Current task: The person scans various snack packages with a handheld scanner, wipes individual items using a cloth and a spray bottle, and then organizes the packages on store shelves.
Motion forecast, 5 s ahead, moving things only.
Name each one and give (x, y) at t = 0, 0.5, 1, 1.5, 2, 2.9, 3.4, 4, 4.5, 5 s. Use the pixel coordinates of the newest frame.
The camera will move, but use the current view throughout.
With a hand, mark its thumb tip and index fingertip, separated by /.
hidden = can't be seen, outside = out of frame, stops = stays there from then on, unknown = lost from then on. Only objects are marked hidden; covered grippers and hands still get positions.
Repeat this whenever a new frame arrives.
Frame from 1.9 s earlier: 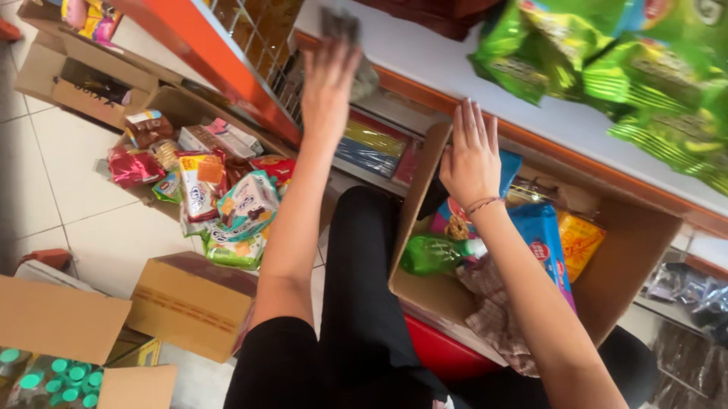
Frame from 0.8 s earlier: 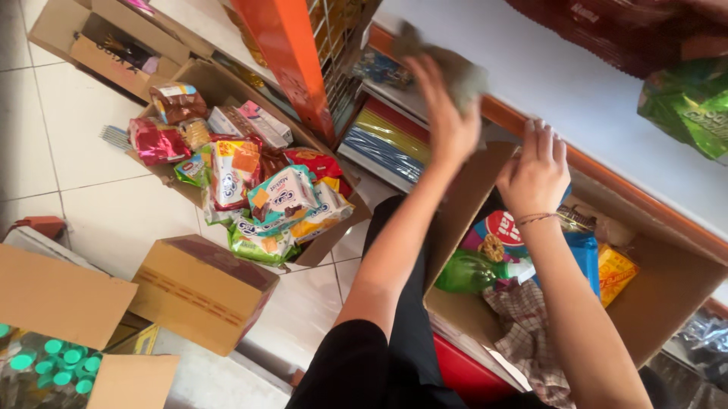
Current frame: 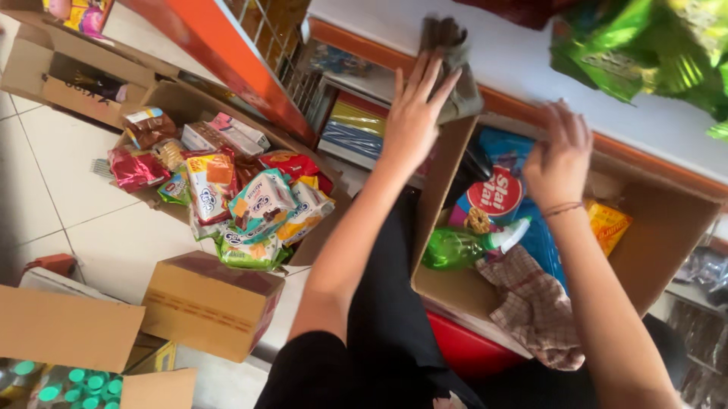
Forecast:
olive green cloth: (452, 70) (509, 112) (589, 148) (502, 189) (457, 198) stops
checkered cloth: (535, 307) (535, 307) (535, 307) (498, 285) (592, 303) (663, 179) outside outside (702, 192) (602, 155)
left hand: (429, 115)/(460, 70) (494, 106)/(511, 87) (577, 145)/(594, 130) (484, 196)/(508, 178) (598, 325)/(677, 283) (697, 187)/(727, 176) outside outside (708, 201)/outside (605, 170)/(643, 153)
right hand: (543, 147)/(546, 106) (599, 164)/(609, 132) (617, 188)/(632, 159) (508, 311)/(534, 274) (616, 309)/(610, 279) outside outside outside outside outside

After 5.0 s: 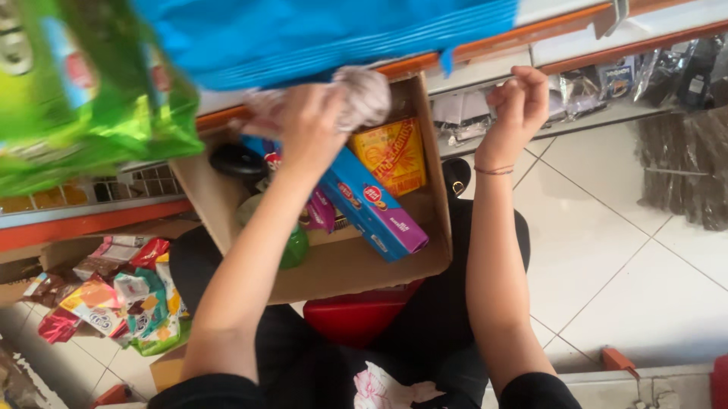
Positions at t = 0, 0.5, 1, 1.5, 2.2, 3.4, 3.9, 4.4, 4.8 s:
checkered cloth: (341, 100) (222, 139) (196, 146) (114, 172) (12, 220) hidden (275, 324) (328, 291) (312, 315)
green spray bottle: (292, 244) (292, 244) (292, 244) (292, 244) (292, 244) (292, 244) (292, 244) (302, 238) (301, 262)
left hand: (345, 116)/(347, 85) (249, 129)/(257, 100) (242, 118)/(250, 97) (181, 159)/(170, 126) (119, 156)/(104, 140) unknown
right hand: (514, 82)/(516, 72) (443, 101)/(445, 90) (277, 131)/(266, 106) (209, 138)/(180, 113) (156, 145)/(147, 140) (171, 182)/(157, 159) (365, 267)/(366, 241) (380, 258)/(361, 232) (394, 216)/(410, 172)

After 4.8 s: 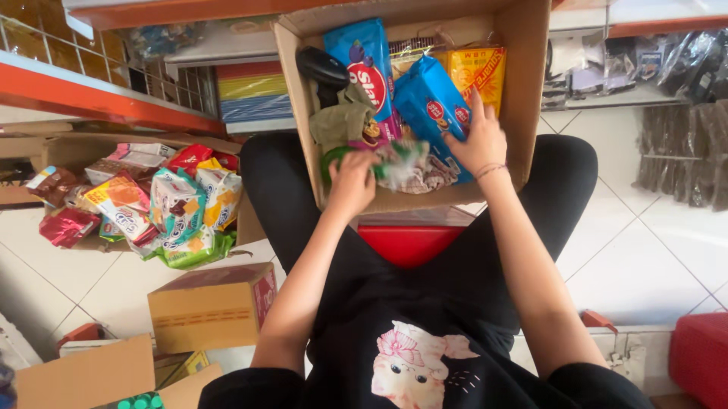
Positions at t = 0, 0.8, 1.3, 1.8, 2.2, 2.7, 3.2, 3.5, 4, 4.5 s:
black handheld barcode scanner: (323, 70) (335, 68) (334, 58) (428, 243) (418, 215) (395, 193) (344, 160) (299, 138) (306, 88) (289, 37)
blue and purple Slai O'lai blueberry pack: (438, 117) (463, 135) (463, 150) (464, 148) (458, 160) (444, 171) (420, 141) (395, 71) (359, 8) outside
left hand: (369, 172)/(369, 155) (355, 90)/(311, 72) (366, 70)/(361, 58) (410, 286)/(430, 244) (409, 274)/(417, 229) (393, 249)/(412, 184) (343, 215)/(366, 150) (310, 188)/(317, 107) (331, 129)/(313, 75) (326, 74)/(305, 35)
right hand: (447, 134)/(474, 88) (485, 145)/(476, 126) (518, 159)/(468, 130) (491, 157)/(457, 126) (477, 162)/(462, 121) (448, 192)/(490, 126) (433, 227)/(432, 162) (414, 155)/(419, 88) (379, 70)/(390, 8) (373, 13)/outside

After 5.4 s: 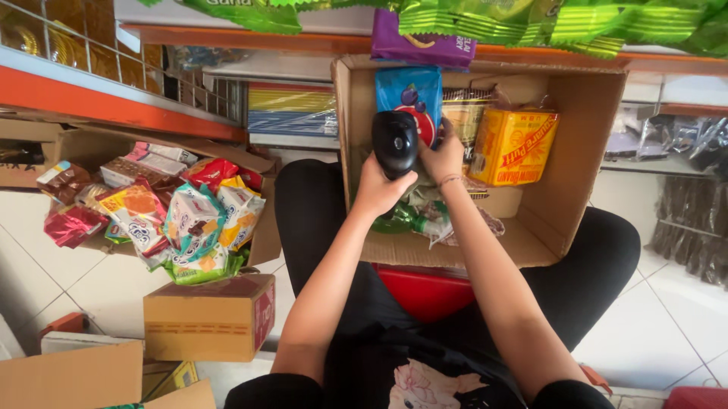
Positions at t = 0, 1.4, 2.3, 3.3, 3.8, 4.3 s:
black handheld barcode scanner: (395, 143) (433, 228) (469, 260) (416, 222) (374, 89) (370, 68)
blue and purple Slai O'lai blueberry pack: (412, 114) (521, 250) (525, 257) (486, 221) (510, 186) (507, 157)
left hand: (413, 171)/(402, 151) (425, 275)/(459, 215) (454, 303)/(463, 269) (420, 272)/(439, 206) (414, 118)/(393, 69) (409, 86)/(397, 68)
right hand: (418, 137)/(441, 117) (509, 253)/(522, 241) (546, 269)/(537, 229) (491, 276)/(496, 231) (501, 237)/(512, 205) (497, 209)/(509, 178)

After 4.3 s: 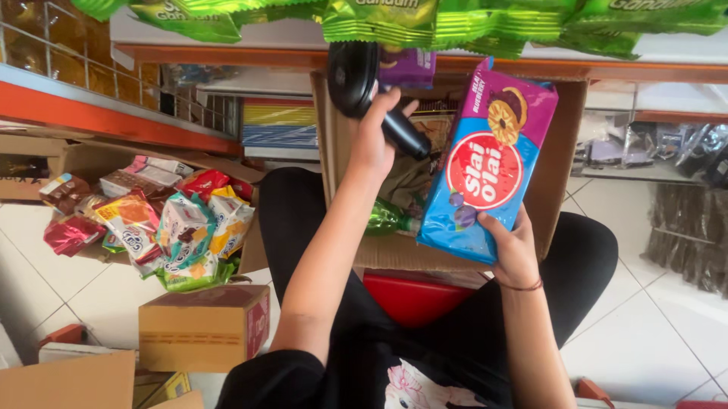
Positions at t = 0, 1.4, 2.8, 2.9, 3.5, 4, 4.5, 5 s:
black handheld barcode scanner: (356, 82) (315, 166) (343, 138) (323, 117) (335, 195) (332, 165) (343, 135) (332, 123)
blue and purple Slai O'lai blueberry pack: (404, 64) (381, 243) (384, 207) (379, 196) (387, 116) (385, 96) (386, 81) (385, 80)
blue and purple Slai O'lai blueberry pack: (487, 165) (486, 154) (489, 80) (489, 80) (489, 80) (494, 90) (486, 91) (479, 89)
left hand: (392, 98)/(382, 81) (301, 229)/(329, 158) (318, 189)/(342, 129) (308, 184)/(325, 120) (369, 233)/(355, 174) (379, 190)/(357, 146) (391, 157)/(361, 111) (381, 149)/(354, 104)
right hand: (480, 216)/(492, 186) (491, 203)/(499, 163) (421, 243)/(416, 209) (419, 236)/(413, 202) (410, 157)/(408, 143) (501, 103)/(510, 85) (494, 108)/(508, 91) (481, 96)/(493, 82)

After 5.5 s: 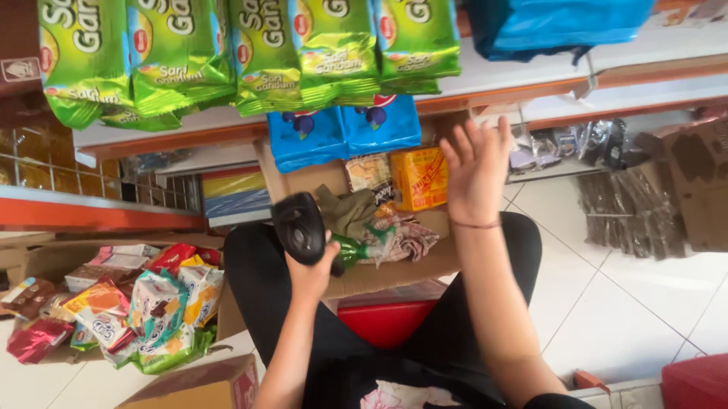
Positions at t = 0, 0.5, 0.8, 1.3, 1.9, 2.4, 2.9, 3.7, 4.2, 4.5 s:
black handheld barcode scanner: (300, 228) (351, 225) (359, 225) (392, 242) (420, 245) (408, 245) (313, 243) (299, 251) (301, 246) (301, 242)
blue and yellow Slai O'lai pineapple pack: (557, 23) (555, 6) (552, 19) (542, 142) (496, 213) (483, 216) (482, 218) (449, 103) (436, 115) (417, 117)
blue and yellow Slai O'lai pineapple pack: (535, 52) (525, 57) (517, 69) (480, 155) (439, 182) (421, 183) (372, 208) (358, 223) (358, 218) (361, 216)
left hand: (335, 243)/(316, 224) (384, 245)/(371, 232) (389, 248)/(372, 227) (421, 278)/(415, 216) (429, 292)/(450, 242) (424, 291)/(435, 233) (340, 282)/(339, 223) (317, 286)/(319, 234) (317, 281)/(321, 228) (318, 281)/(324, 225)
right hand: (489, 129)/(502, 118) (608, 13)/(574, 3) (594, 30)/(568, 10) (579, 245)/(569, 188) (522, 314)/(518, 265) (526, 295)/(513, 254) (532, 273)/(510, 239) (463, 117)/(463, 101) (449, 114)/(449, 100) (441, 122)/(441, 105)

